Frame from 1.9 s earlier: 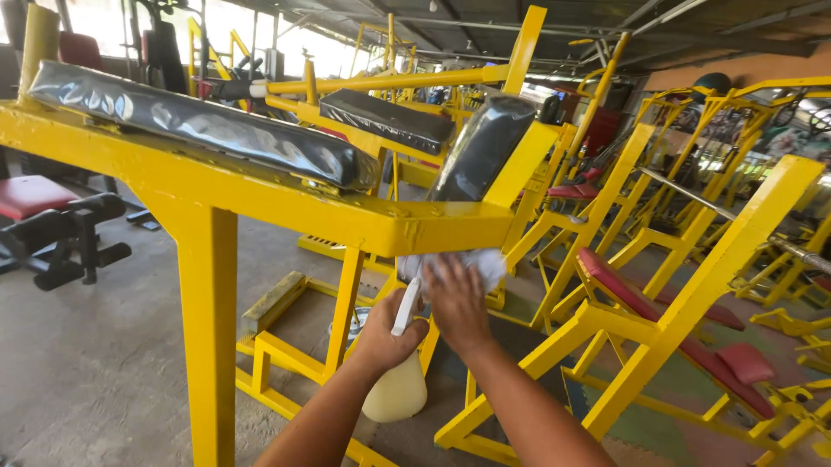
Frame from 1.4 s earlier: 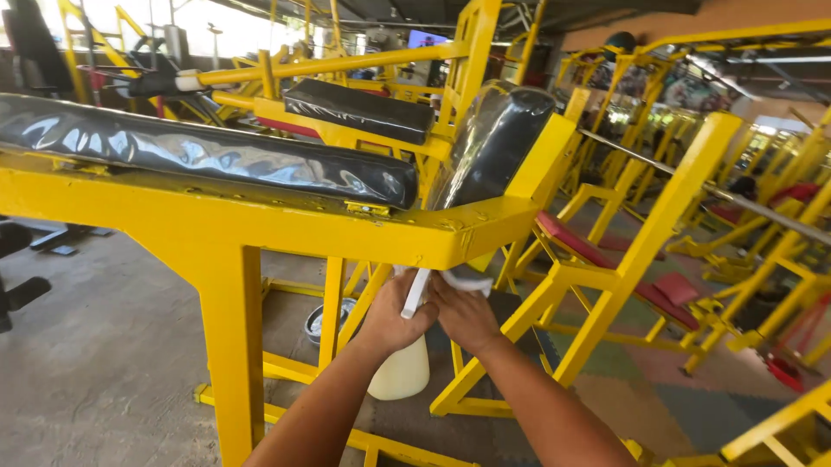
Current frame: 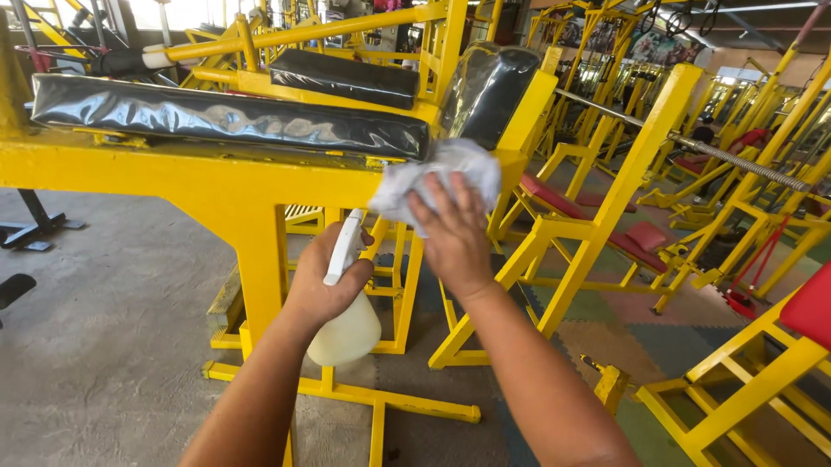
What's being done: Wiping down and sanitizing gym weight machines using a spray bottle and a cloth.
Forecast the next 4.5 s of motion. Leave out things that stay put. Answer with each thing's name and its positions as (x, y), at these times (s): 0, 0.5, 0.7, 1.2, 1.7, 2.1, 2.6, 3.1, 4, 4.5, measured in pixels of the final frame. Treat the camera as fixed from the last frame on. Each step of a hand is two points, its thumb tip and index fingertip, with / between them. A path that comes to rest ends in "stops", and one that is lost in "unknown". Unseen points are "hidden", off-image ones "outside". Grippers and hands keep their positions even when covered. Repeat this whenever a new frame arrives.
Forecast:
translucent spray bottle with white trigger: (344, 306) (330, 309) (292, 301) (105, 299) (106, 271) (93, 262) (153, 275) (204, 269) (201, 262) (138, 238)
white-grey cleaning cloth: (439, 184) (408, 177) (404, 173) (159, 167) (281, 173) (213, 166) (398, 196) (268, 126) (398, 135) (272, 99)
left hand: (365, 266)/(365, 243) (351, 264)/(351, 241) (311, 256)/(311, 234) (124, 246)/(124, 210) (135, 225)/(150, 197) (118, 213)/(128, 188) (181, 228)/(194, 208) (226, 217)/(239, 196) (223, 218)/(240, 194) (166, 204)/(185, 179)
right hand: (431, 228)/(409, 193) (402, 222)/(376, 185) (394, 217)/(371, 179) (155, 216)/(118, 180) (278, 195)/(265, 157) (202, 194)/(178, 146) (397, 227)/(390, 190) (254, 140)/(260, 95) (377, 152)/(388, 102) (242, 109)/(253, 75)

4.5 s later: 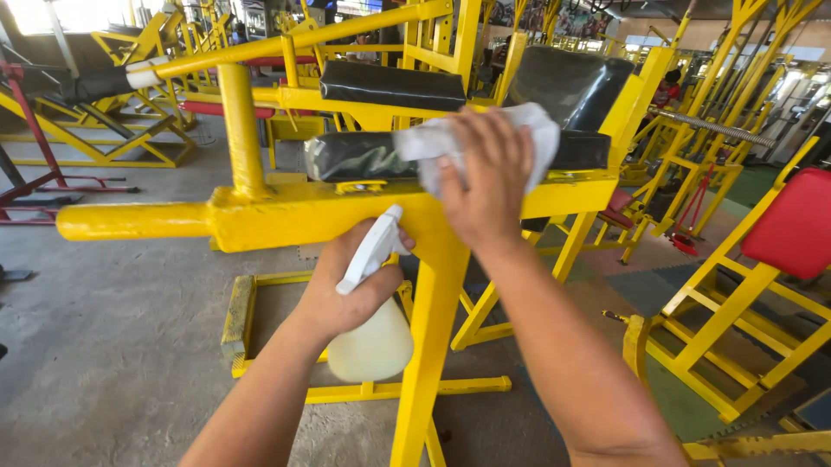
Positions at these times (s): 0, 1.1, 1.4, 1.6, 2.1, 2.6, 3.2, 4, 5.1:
translucent spray bottle with white trigger: (370, 318) (286, 354) (255, 372) (316, 384) (480, 388) (503, 399) (463, 396) outside outside
white-grey cleaning cloth: (480, 147) (475, 227) (347, 231) (459, 245) (564, 252) (663, 254) (512, 256) (484, 402) (476, 278)
left hand: (391, 275)/(405, 245) (304, 321)/(324, 274) (285, 334)/(290, 284) (348, 348)/(355, 295) (517, 357)/(522, 297) (526, 369)/(533, 317) (475, 359)/(484, 310) (466, 451)/(466, 411) (465, 446)/(462, 406)
right hand: (444, 160)/(454, 122) (432, 253)/(456, 217) (333, 278)/(325, 239) (417, 274)/(438, 235) (521, 281)/(556, 245) (648, 251)/(671, 235) (503, 274)/(509, 241) (450, 437)/(452, 412) (463, 313)/(477, 268)

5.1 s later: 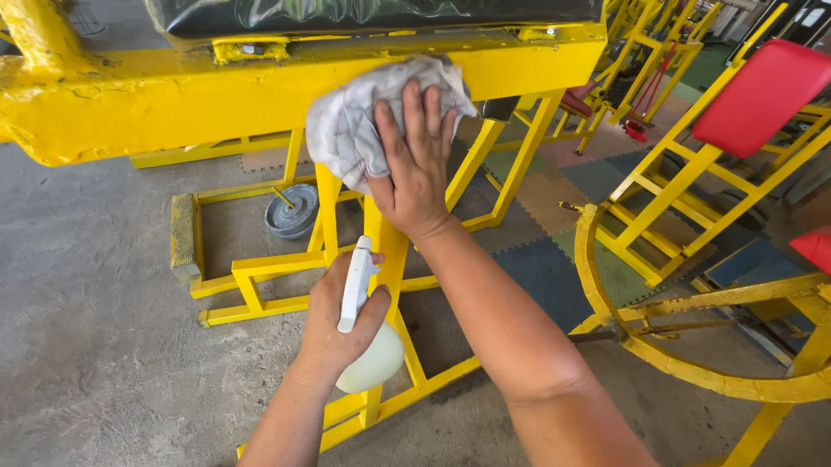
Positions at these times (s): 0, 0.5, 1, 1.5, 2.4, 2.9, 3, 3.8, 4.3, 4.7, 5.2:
translucent spray bottle with white trigger: (367, 335) (362, 338) (321, 330) (298, 321) (209, 303) (199, 318) (187, 320) (75, 390) (58, 396) (210, 359) (281, 391)
white-grey cleaning cloth: (382, 119) (400, 141) (418, 266) (417, 206) (403, 107) (447, 102) (416, 86) (351, 108) (386, 79) (369, 175) (378, 315)
left hand: (379, 296)/(375, 260) (379, 296)/(371, 267) (350, 289)/(350, 257) (332, 281)/(342, 255) (263, 258)/(283, 219) (253, 266)/(266, 233) (241, 262)/(248, 226) (124, 314)/(126, 276) (102, 312)/(104, 269) (243, 297)/(250, 264) (316, 340)/(318, 321)
right hand: (371, 163)/(381, 106) (380, 178)/(381, 132) (394, 296)/(378, 264) (392, 240)/(382, 200) (437, 105)/(412, 81) (474, 91)/(454, 48) (451, 73)/(417, 37) (281, 150)/(354, 113) (353, 130)/(369, 60) (356, 222)/(339, 181) (356, 349)/(348, 320)

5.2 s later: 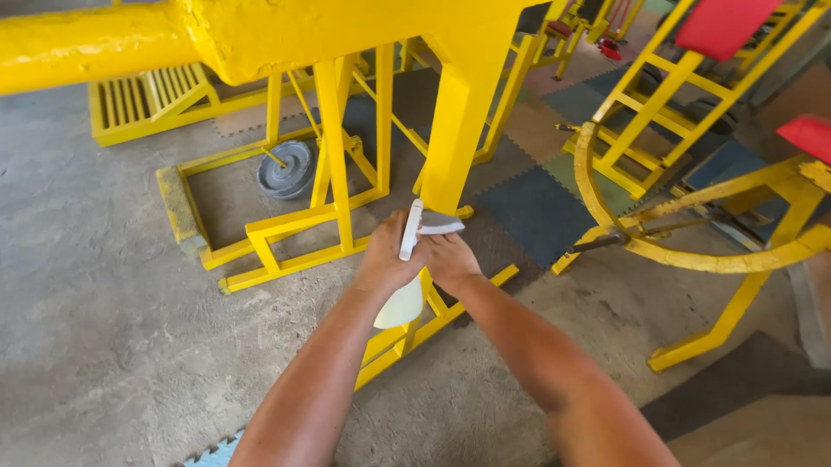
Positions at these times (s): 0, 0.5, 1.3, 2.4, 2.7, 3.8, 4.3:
translucent spray bottle with white trigger: (401, 282) (415, 218) (446, 269) (397, 227) (351, 244) (242, 271) (236, 274)
white-grey cleaning cloth: (440, 224) (484, 101) (571, 214) (525, 54) (461, 45) (435, 134) (466, 117)
left hand: (421, 239)/(416, 225) (441, 182)/(440, 159) (476, 247)/(476, 222) (434, 187)/(429, 140) (389, 206)/(386, 160) (283, 232)/(300, 196) (280, 231)/(293, 190)
right hand: (427, 256)/(415, 234) (475, 138)/(465, 101) (580, 223)/(590, 208) (497, 110)/(521, 44) (443, 114)/(451, 44) (461, 197)/(457, 154) (533, 127)/(514, 94)

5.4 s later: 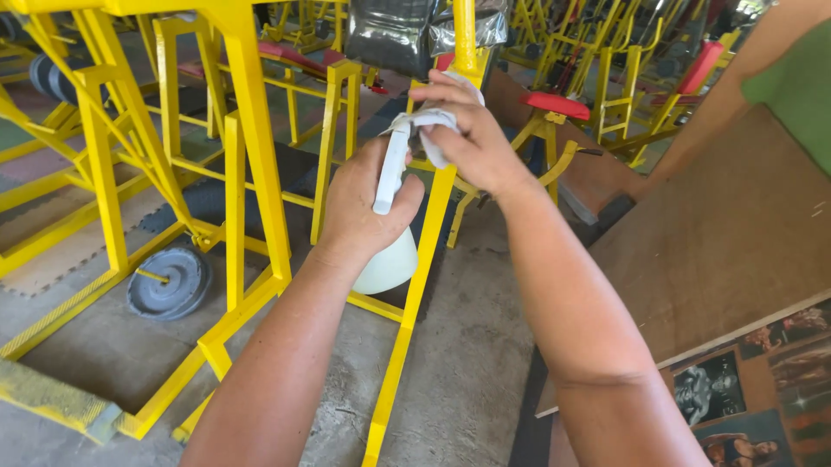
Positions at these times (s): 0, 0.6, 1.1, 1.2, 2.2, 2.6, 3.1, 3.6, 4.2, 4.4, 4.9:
translucent spray bottle with white trigger: (386, 236) (398, 231) (397, 232) (395, 230) (413, 231) (423, 200) (422, 197) (432, 192) (444, 181) (439, 185) (396, 200)
white-grey cleaning cloth: (438, 122) (481, 147) (477, 148) (474, 152) (598, 133) (542, 143) (542, 180) (540, 61) (577, 45) (573, 57) (548, 92)
left hand: (410, 181)/(403, 156) (436, 187)/(436, 165) (435, 192)/(439, 175) (436, 193)/(439, 173) (448, 192)/(448, 177) (460, 166)/(465, 152) (458, 169)/(469, 159) (469, 166)/(481, 155) (480, 151)/(499, 140) (473, 156)/(491, 144) (430, 170)/(439, 163)
right hand: (436, 110)/(424, 92) (496, 160)/(480, 146) (499, 153)/(486, 145) (491, 165)/(483, 160) (656, 87)/(641, 87) (525, 158)/(553, 151) (510, 143)/(541, 168) (517, 86)/(582, 38) (553, 54)/(595, 47) (556, 73)/(598, 50) (518, 121)/(539, 67)

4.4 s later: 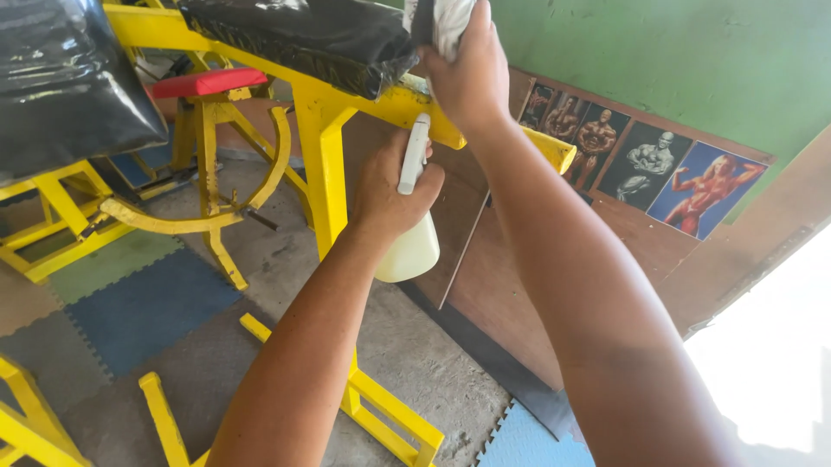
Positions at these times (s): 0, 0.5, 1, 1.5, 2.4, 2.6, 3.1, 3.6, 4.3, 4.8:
translucent spray bottle with white trigger: (408, 223) (379, 276) (372, 284) (317, 240) (333, 241) (340, 253) (315, 205) (273, 136) (232, 139) (228, 113)
white-grey cleaning cloth: (439, 23) (468, 68) (428, 130) (397, 137) (438, 144) (491, 166) (472, 15) (363, 32) (370, 97) (284, 46)
left hand: (433, 169)/(425, 148) (397, 216)/(386, 203) (389, 226)/(378, 214) (335, 192)/(334, 175) (357, 203)/(361, 188) (366, 214)/(367, 199) (349, 154)/(354, 143) (303, 81)/(304, 71) (249, 86)/(251, 75) (238, 62)/(234, 46)
right hand: (427, 46)/(467, 9) (438, 111)/(444, 46) (435, 189)/(414, 159) (366, 177)/(344, 144) (422, 184)/(403, 156) (471, 203)/(454, 177) (462, 78)/(447, 27) (334, 70)/(323, 40) (385, 142)/(371, 136) (271, 74)/(237, 38)

